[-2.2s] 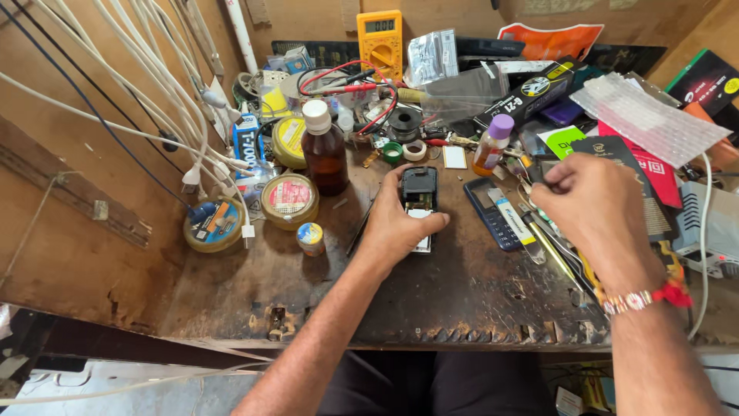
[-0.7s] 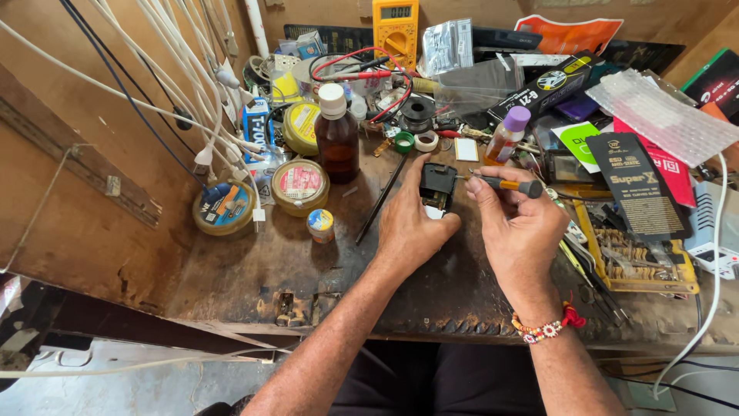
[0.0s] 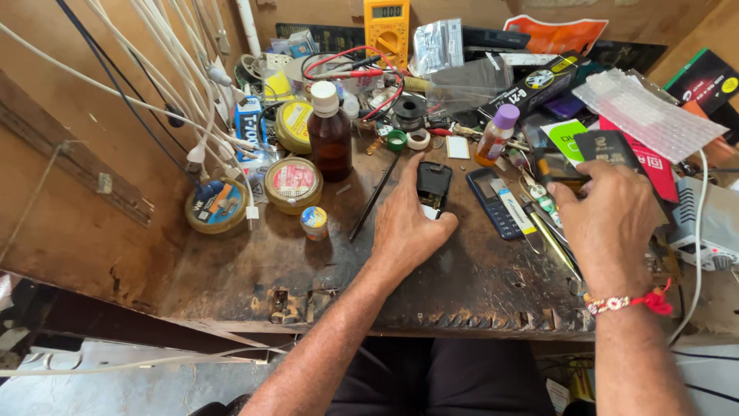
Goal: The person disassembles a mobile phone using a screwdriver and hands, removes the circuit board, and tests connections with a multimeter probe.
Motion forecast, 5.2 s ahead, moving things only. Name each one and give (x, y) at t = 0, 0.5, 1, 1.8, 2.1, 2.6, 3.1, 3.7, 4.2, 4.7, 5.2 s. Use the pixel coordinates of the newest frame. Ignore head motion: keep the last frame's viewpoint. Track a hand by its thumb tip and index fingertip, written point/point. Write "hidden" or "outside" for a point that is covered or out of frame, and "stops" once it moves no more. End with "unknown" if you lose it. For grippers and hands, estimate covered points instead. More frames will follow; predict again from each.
small black phone speaker cover: (434, 178) (436, 179) (436, 182) (438, 182) (436, 182) (435, 181) (436, 183) (440, 184) (460, 205) (470, 213) (490, 211)
orange and black screwdriver: (545, 174) (532, 183) stops
curved metal tweezers: hidden hidden hidden (542, 228) (488, 192) (476, 198) (468, 197) (477, 201) (481, 224) (485, 208) (531, 201)
left hand: (446, 215)/(418, 149) (448, 217)/(418, 156) (446, 221)/(419, 159) (447, 222)/(422, 161) (448, 220)/(420, 162) (451, 216)/(418, 158) (452, 214)/(420, 164) (451, 220)/(423, 162) (449, 223)/(428, 160) (453, 218)/(424, 157) (453, 217)/(422, 154)
right hand: (553, 185)/(578, 173) (578, 233)/(585, 228) (568, 229)/(584, 232) (585, 187)/(567, 192) (485, 190)/(463, 199) (467, 194)/(470, 182) (462, 196)/(464, 187) (472, 200)/(474, 195) (475, 204)/(466, 206) (449, 216)/(459, 204) (509, 199)/(513, 208)

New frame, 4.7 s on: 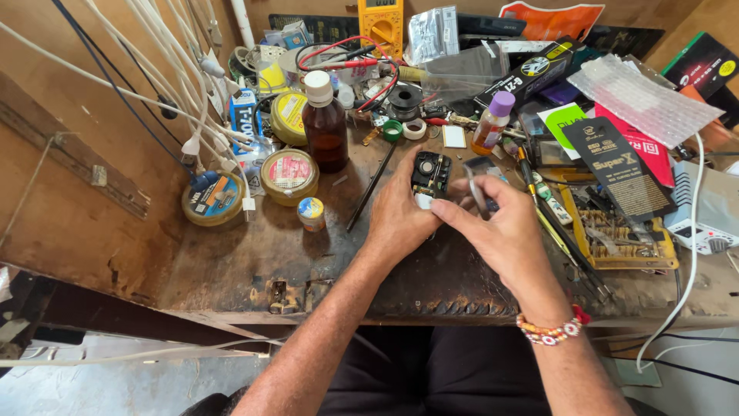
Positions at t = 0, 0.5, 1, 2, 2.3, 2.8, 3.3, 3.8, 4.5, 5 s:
small black phone speaker cover: (461, 196) (482, 196) (473, 196) (473, 196) (473, 196) (473, 196) (473, 196) (473, 196) hidden hidden
curved metal tweezers: (477, 193) (523, 186) (473, 205) (483, 187) (474, 183) (461, 174) (448, 166) (462, 165) (468, 182) (462, 188)
left hand: (446, 205)/(417, 144) (446, 204)/(415, 141) (443, 204)/(413, 141) (445, 212)/(425, 140) (444, 213)/(426, 142) (446, 211)/(432, 145) (445, 212)/(436, 156) (443, 219)/(438, 165) (446, 203)/(417, 148) (446, 204)/(407, 141)
right hand: (442, 201)/(451, 189) (502, 184)/(506, 193) (465, 200)/(466, 188) (479, 186)/(481, 174) (463, 177)/(464, 166) (463, 173)/(462, 168) (459, 171)/(452, 163) (470, 162)/(456, 155) (464, 182)/(465, 172) (456, 186)/(453, 188)

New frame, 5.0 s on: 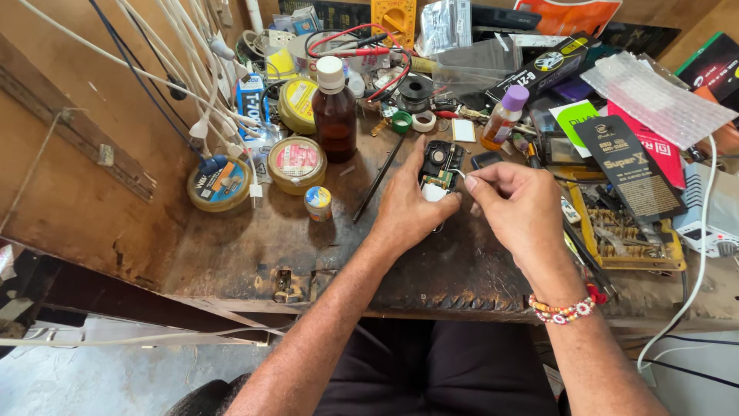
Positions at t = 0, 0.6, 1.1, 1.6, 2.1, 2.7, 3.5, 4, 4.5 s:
black phone housing: (439, 176) (441, 174) (440, 172) (441, 170) (444, 171) (442, 176) (475, 151) (452, 175) (449, 167)
green phone circuit board: (436, 184) (438, 182) (436, 179) (437, 179) (439, 177) (416, 198) (410, 188) (409, 185) (415, 188)
curved metal tweezers: (473, 183) (467, 183) (471, 193) (471, 178) (463, 173) (472, 170) (517, 166) (479, 177) (478, 194)
left hand: (456, 198)/(419, 133) (459, 194)/(420, 129) (452, 193)/(419, 129) (451, 198)/(425, 123) (457, 195)/(430, 127) (424, 167)/(432, 127) (396, 150)/(428, 132) (392, 135)/(432, 117) (403, 127)/(456, 107)
right hand: (468, 180)/(465, 182) (468, 182)/(468, 182) (472, 181)/(468, 187) (471, 177)/(470, 180) (470, 178)/(472, 186) (475, 173)/(479, 179) (492, 173)/(500, 172) (467, 179)/(484, 175) (465, 189)/(484, 176)

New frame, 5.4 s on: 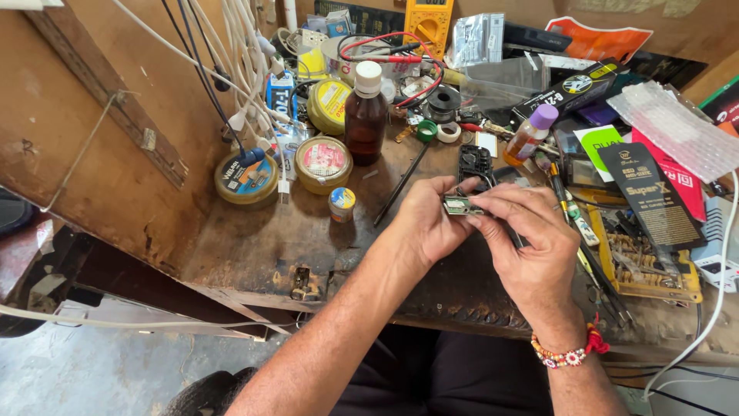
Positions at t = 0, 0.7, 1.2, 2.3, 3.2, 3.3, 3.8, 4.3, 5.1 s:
green phone circuit board: (461, 206) (461, 207) (466, 195) (491, 204) (447, 198) (447, 196) (446, 202) stops
left hand: (453, 175)/(478, 176) (448, 162)/(475, 158) (437, 145)/(473, 133) (481, 193)/(494, 195) (446, 183)/(445, 178) (445, 181)/(444, 177) (448, 184)/(446, 176) stops
right hand: (471, 214)/(477, 196) (465, 229)/(481, 199) (471, 213)/(487, 191) (497, 222)/(526, 204) (486, 176)/(497, 154) (473, 187)/(486, 162) (554, 195)/(557, 189) (563, 194)/(560, 186) (561, 208)/(569, 200)

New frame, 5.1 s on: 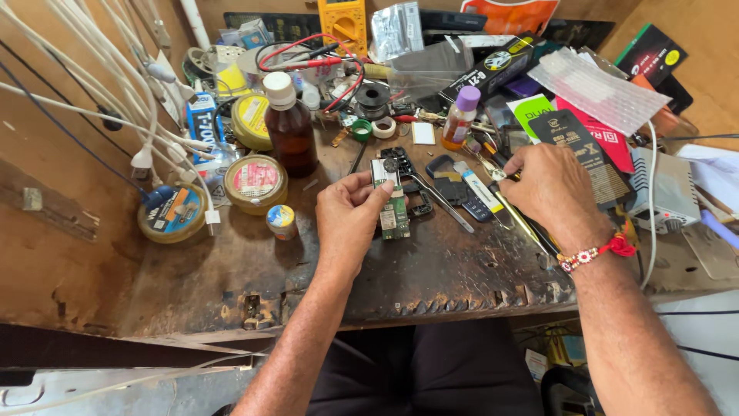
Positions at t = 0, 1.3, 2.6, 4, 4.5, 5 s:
green phone circuit board: (390, 200) (417, 191) (423, 178) (414, 185) (418, 197) (420, 196)
thin tan rubber band: hidden hidden (444, 168) (467, 142) (439, 171) (438, 182)
left hand: (390, 183)/(388, 173) (419, 177)/(420, 170) (423, 177)/(427, 170) (418, 176)/(424, 156) (423, 188)/(422, 174) (423, 189)/(423, 173)
right hand: (504, 183)/(511, 174) (489, 173)/(501, 165) (445, 171)/(443, 172) (461, 163)/(458, 122) (429, 195)/(424, 143) (431, 204)/(420, 167)

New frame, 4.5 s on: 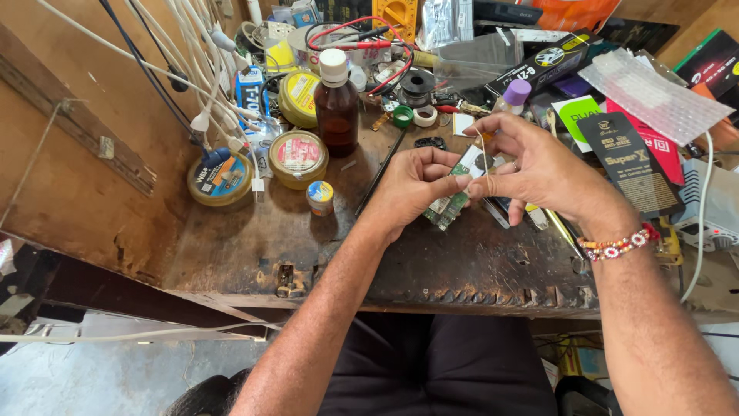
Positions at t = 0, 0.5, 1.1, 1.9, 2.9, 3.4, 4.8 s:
green phone circuit board: (457, 187) (461, 186) (452, 170) (469, 153) (445, 173) (454, 169) (483, 186)
thin tan rubber band: (485, 162) (481, 173) (489, 160) (483, 144) (468, 147) (461, 149) (503, 172)
left hand: (464, 178)/(463, 164) (465, 179)/(465, 163) (457, 161)/(451, 142) (465, 166)/(464, 138) (462, 171)/(463, 154) (459, 159)/(457, 141) (442, 192)/(449, 187)
right hand: (473, 185)/(471, 132) (473, 194)/(463, 156) (500, 169)/(498, 172) (507, 141)/(513, 145) (455, 155)/(466, 154) (490, 180)/(490, 173) (484, 193)/(483, 193)

